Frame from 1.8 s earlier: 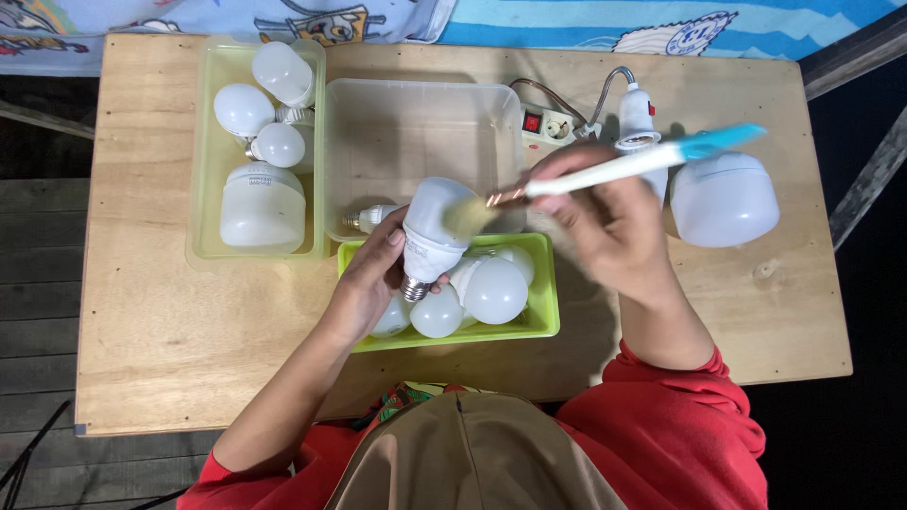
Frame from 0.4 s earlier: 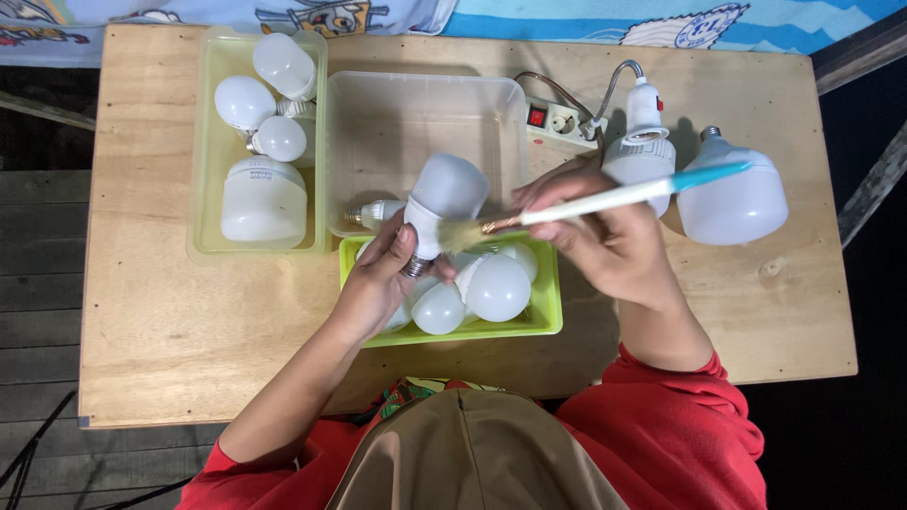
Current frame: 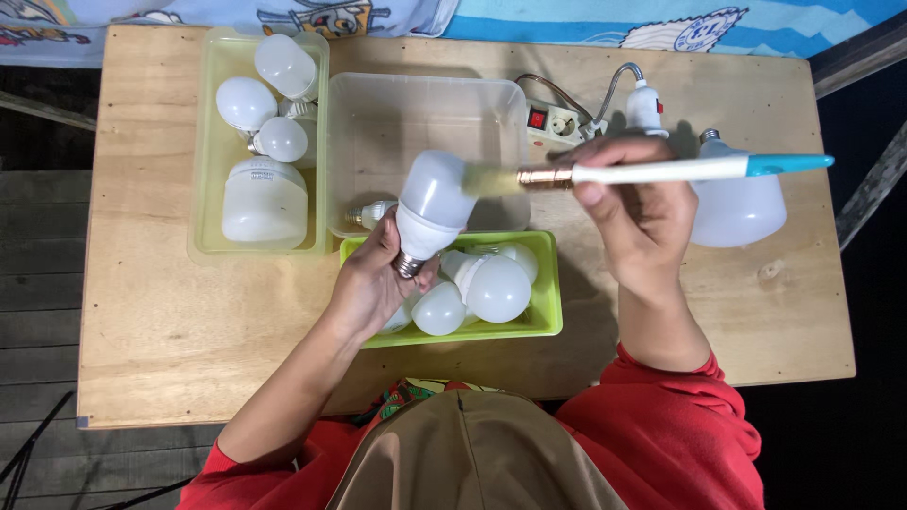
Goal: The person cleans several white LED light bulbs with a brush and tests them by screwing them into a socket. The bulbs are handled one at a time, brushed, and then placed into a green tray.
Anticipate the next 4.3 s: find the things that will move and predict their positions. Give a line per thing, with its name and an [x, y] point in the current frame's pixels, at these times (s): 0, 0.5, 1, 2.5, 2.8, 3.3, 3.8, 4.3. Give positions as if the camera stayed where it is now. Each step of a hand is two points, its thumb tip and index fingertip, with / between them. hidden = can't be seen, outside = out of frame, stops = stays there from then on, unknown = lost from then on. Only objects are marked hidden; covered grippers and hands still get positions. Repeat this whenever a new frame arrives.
white cylindrical LED bulb: [432, 210] [421, 212] [417, 220] [418, 141] [431, 141] [506, 151] [619, 200] [669, 206]
white paintbrush with teal tip: [649, 171] [637, 175] [645, 169] [459, 189] [461, 187] [464, 146] stops
white bulb socket with red switch: [643, 112] [643, 112] [643, 112] [643, 112] [643, 112] [643, 112] [643, 112] [611, 123]
left hand: [383, 225]/[424, 222] [392, 224]/[436, 226] [391, 241]/[438, 255] [404, 169]/[394, 128] [414, 170]/[406, 127] [468, 181]/[488, 116] [558, 168]/[576, 128] [603, 109]/[610, 120]
right hand: [583, 182]/[591, 165] [570, 182]/[582, 165] [570, 173]/[585, 154] [456, 198]/[465, 181] [466, 199]/[467, 149] [519, 205]/[555, 98] [617, 258]/[671, 206] [634, 248]/[708, 229]

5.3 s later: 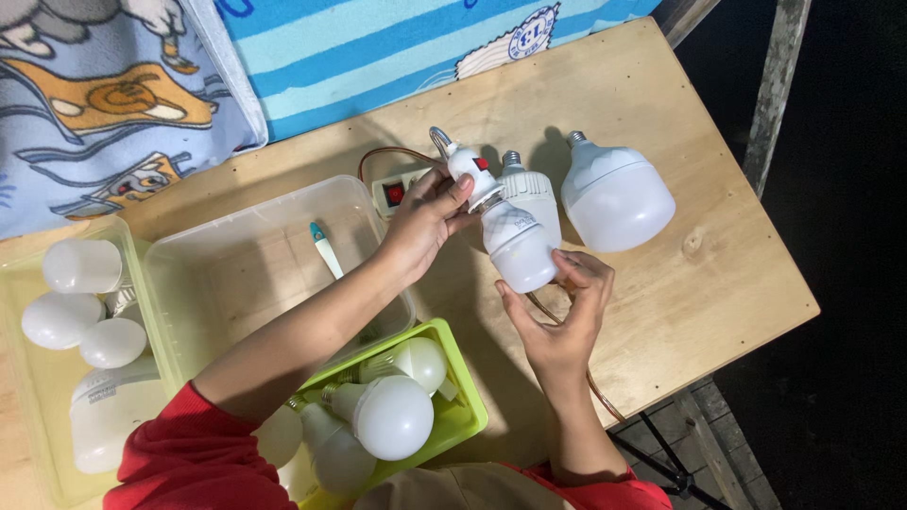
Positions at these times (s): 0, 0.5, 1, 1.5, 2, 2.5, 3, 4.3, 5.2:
white cylindrical LED bulb: [517, 245] [507, 250] [504, 247] stops
right hand: [502, 290]/[556, 256] [539, 267]/[538, 244] [489, 291]/[539, 240] [528, 270]/[518, 247] [501, 279]/[535, 235] [484, 293]/[532, 239] [542, 266]/[521, 244] [518, 271]/[526, 232] [498, 269]/[524, 230]

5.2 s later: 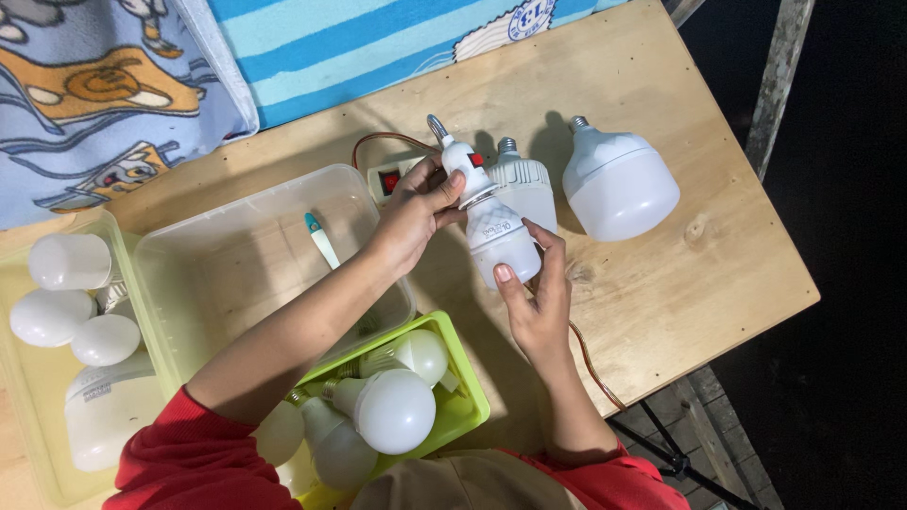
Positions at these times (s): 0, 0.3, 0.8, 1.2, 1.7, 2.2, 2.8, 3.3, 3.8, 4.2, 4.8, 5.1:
right hand: [499, 263]/[526, 223] [476, 283]/[532, 221] [486, 264]/[527, 217] [472, 265]/[507, 220] [473, 264]/[514, 211] [472, 262]/[507, 215] [484, 264]/[514, 210] [515, 177]/[490, 147] [510, 190]/[483, 148] [515, 204]/[480, 156] [509, 191]/[478, 148] [511, 194]/[476, 147]

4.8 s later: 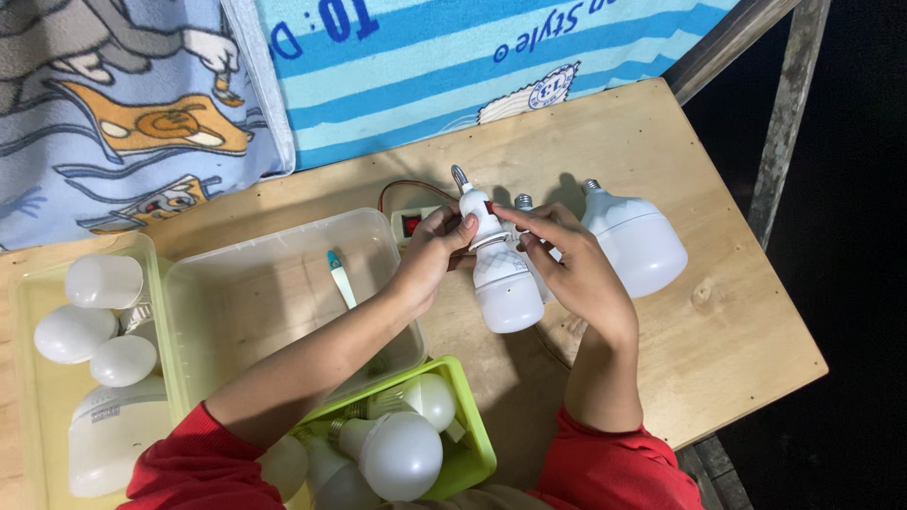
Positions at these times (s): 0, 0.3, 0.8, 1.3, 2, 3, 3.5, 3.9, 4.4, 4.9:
right hand: [524, 245]/[497, 205] [525, 247]/[496, 204] [523, 247]/[492, 207] [523, 242]/[500, 203] [523, 241]/[502, 211] [520, 241]/[496, 206] [522, 245]/[496, 207] [510, 281]/[531, 229] [484, 319]/[524, 251] [484, 319]/[517, 254]

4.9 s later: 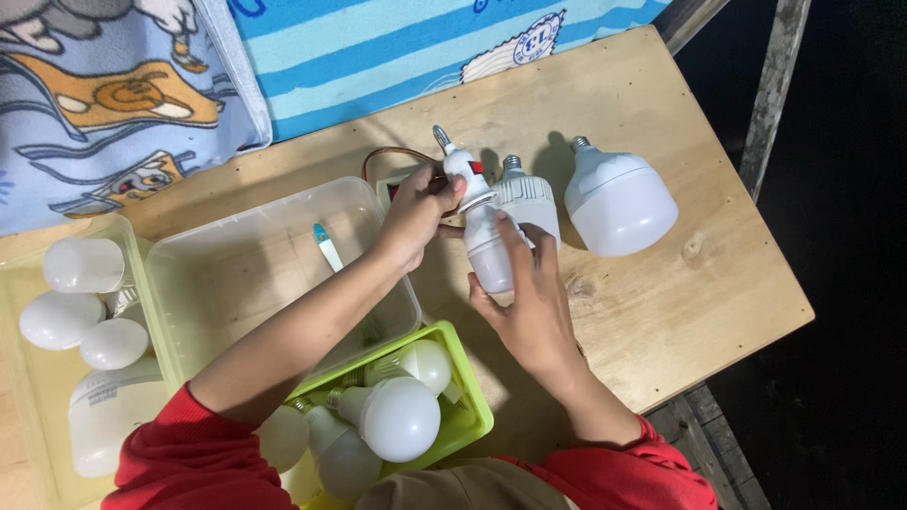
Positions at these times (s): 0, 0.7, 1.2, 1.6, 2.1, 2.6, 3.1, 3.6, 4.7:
right hand: [471, 281]/[503, 211] [477, 285]/[528, 233] [479, 288]/[497, 246] [481, 288]/[542, 225] [483, 284]/[551, 219] [473, 296]/[538, 236] [486, 293]/[495, 246] [482, 293]/[498, 245] [481, 287]/[538, 235]

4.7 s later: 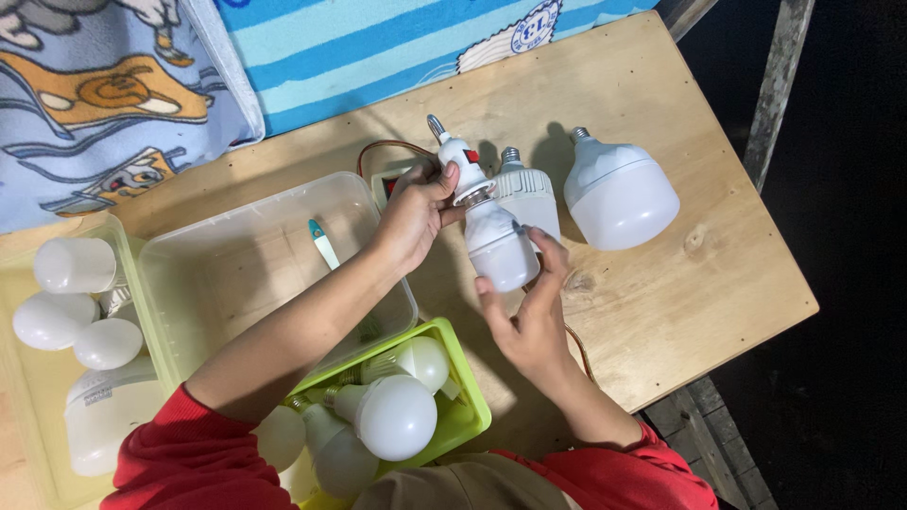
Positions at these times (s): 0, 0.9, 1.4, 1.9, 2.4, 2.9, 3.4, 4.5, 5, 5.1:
white cylindrical LED bulb: [499, 245] [512, 260] [500, 296] [441, 374] [453, 422] [485, 375] [459, 377] [443, 395] stops
white bulb socket with red switch: [463, 169] [465, 170] [493, 160] stops
large round white LED bulb: [391, 415] [391, 415] [391, 415] [391, 415] [391, 415] [425, 423] [416, 434] stops
left hand: [452, 164]/[464, 161] [456, 172]/[458, 151] [410, 234]/[419, 180] [369, 412]/[362, 355] [409, 491]/[404, 430] [438, 458]/[428, 372] [433, 489]/[445, 429] [264, 439]/[255, 378] [234, 396]/[231, 346] [233, 390]/[244, 339]
right hand: [480, 283]/[539, 228] [498, 298]/[554, 243] [494, 341]/[538, 279] [462, 415]/[442, 349] [489, 443]/[441, 404] [494, 428]/[508, 348] [462, 431]/[473, 356] [398, 412]/[368, 344] [308, 368]/[283, 323] [305, 359]/[276, 319]

